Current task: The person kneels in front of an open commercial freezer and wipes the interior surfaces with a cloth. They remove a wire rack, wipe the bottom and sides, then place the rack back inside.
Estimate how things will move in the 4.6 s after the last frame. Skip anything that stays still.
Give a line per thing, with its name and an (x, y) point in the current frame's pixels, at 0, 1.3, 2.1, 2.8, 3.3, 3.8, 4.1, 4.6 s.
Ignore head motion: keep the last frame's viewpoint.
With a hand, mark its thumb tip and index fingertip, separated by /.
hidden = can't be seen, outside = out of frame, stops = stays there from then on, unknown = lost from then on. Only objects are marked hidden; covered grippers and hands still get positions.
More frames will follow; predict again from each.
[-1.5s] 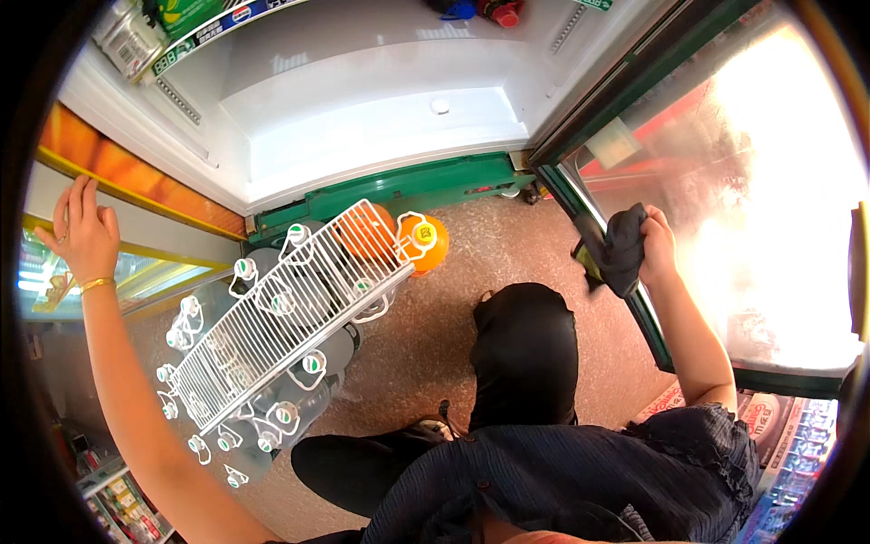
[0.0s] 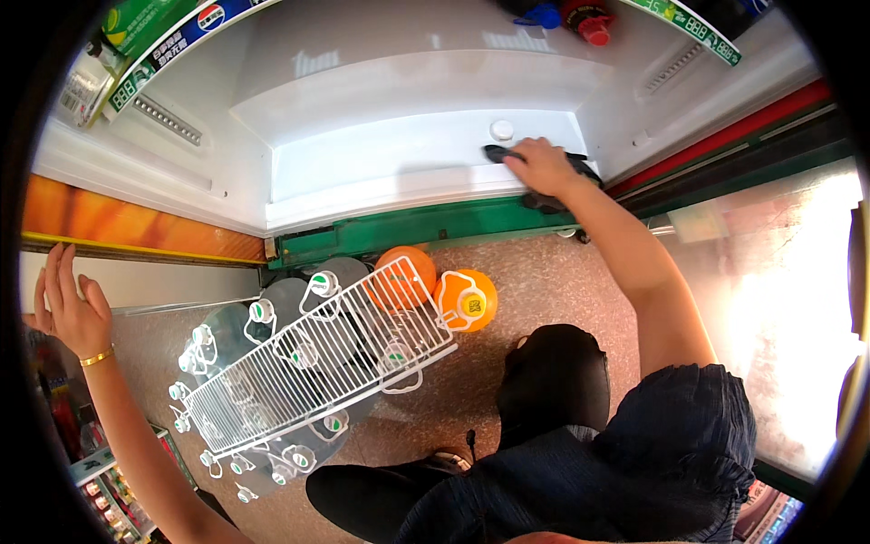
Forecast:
dark grey and olive green cloth: (546, 180) (568, 196) (567, 197) (559, 208) (590, 267) (578, 225) (540, 203) (529, 214)
left hand: (72, 276)/(65, 244) (71, 278)/(65, 249) (71, 280)/(66, 253) (71, 278)/(64, 251) (68, 284)/(63, 259) (67, 289)/(61, 264) (68, 287)/(61, 262) (74, 275)/(70, 252)
right hand: (507, 162)/(510, 157) (564, 164)/(562, 157) (558, 160)/(560, 157) (579, 166)/(566, 155) (622, 281)/(603, 270) (586, 206)/(595, 177) (540, 142)/(541, 131) (523, 190)/(519, 190)

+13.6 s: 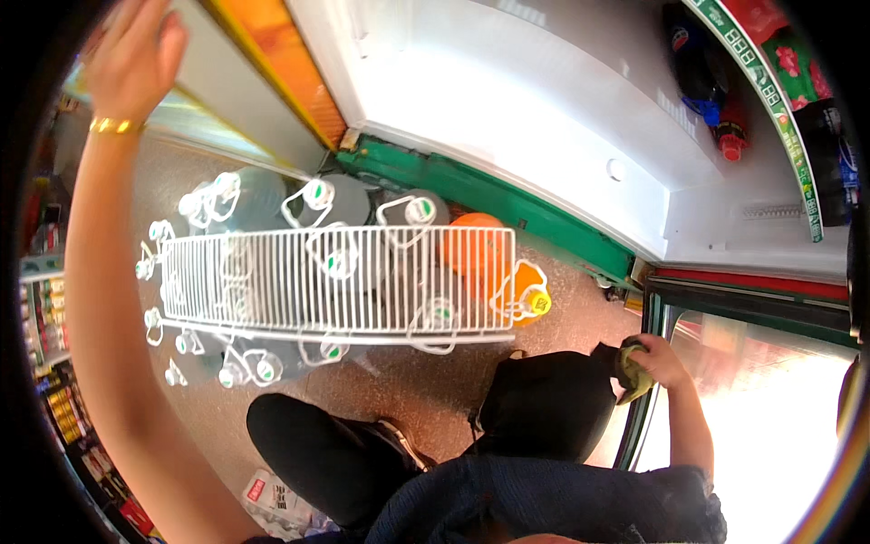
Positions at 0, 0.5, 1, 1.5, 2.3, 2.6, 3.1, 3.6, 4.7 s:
dark grey and olive green cloth: (625, 370) (624, 372) (484, 398) (452, 424) (409, 399) (420, 431) (326, 510) (416, 456) (418, 412)
white wire rack: (333, 283) (333, 283) (333, 283) (312, 268) (180, 376) (180, 397) (185, 383) (179, 414) (162, 438)
right hand: (634, 352)/(633, 340) (646, 368)/(633, 351) (465, 337)/(461, 360) (449, 408)/(448, 393) (408, 348)/(424, 327) (412, 401)/(394, 401) (314, 506)/(281, 525) (402, 439)/(404, 418) (474, 402)/(462, 389)

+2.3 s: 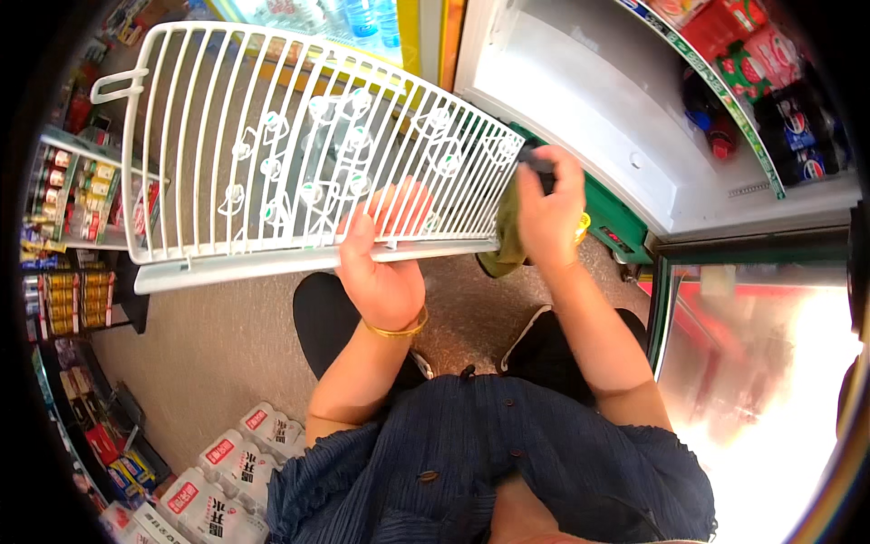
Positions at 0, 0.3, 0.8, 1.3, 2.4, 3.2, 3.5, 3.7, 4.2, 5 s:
dark grey and olive green cloth: (514, 215) (531, 213) (465, 246) (525, 236) (497, 265) (429, 204) (503, 207) (440, 186) (478, 166) (486, 202)
white wire rack: (347, 156) (361, 154) (370, 147) (360, 158) (340, 161) (295, 160) (295, 167) (336, 166) (321, 186) (266, 142)
left hand: (351, 226)/(390, 191) (360, 229)/(400, 190) (350, 220)/(414, 186) (310, 231)/(371, 191) (270, 226)/(301, 209) (242, 237)/(281, 212) (222, 241)/(259, 219) (225, 230)/(257, 223) (205, 259)/(235, 253) (249, 207)/(275, 201)
right hand: (525, 170)/(538, 156) (529, 191)/(528, 174) (436, 269)/(422, 252) (522, 212)/(526, 196) (541, 258)/(535, 245) (433, 227)/(422, 202) (490, 217)/(497, 176) (452, 207)/(441, 180) (476, 188)/(479, 141) (486, 221)/(464, 193)

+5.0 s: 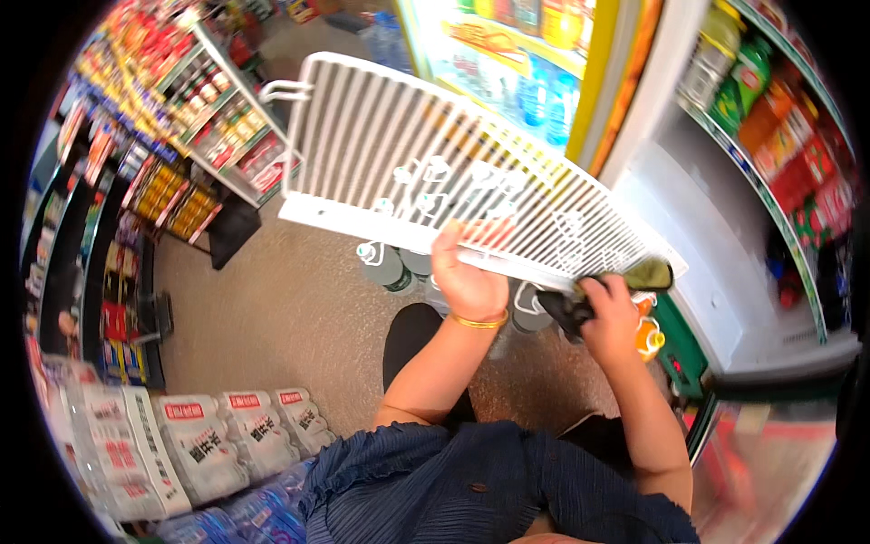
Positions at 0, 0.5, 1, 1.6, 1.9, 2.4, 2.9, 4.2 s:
dark grey and olive green cloth: (598, 295) (563, 217) (607, 327) (477, 292) (583, 186) (588, 221) (581, 230) (619, 414)
white wire rack: (469, 188) (464, 163) (457, 186) (458, 243) (449, 269) (455, 263) (437, 266) (438, 279)
left hand: (441, 227)/(463, 232) (476, 231)/(497, 222) (436, 214)/(454, 208) (468, 197)/(520, 229) (473, 201)/(510, 248) (480, 204)/(509, 250) (467, 202)/(501, 244) (322, 156)/(341, 178)
right hand: (592, 310)/(586, 283) (563, 201)/(559, 160) (633, 310)/(635, 283) (480, 270)/(465, 222) (581, 121)/(598, 99) (585, 139)/(596, 135) (595, 177)/(591, 151) (622, 419)/(617, 394)

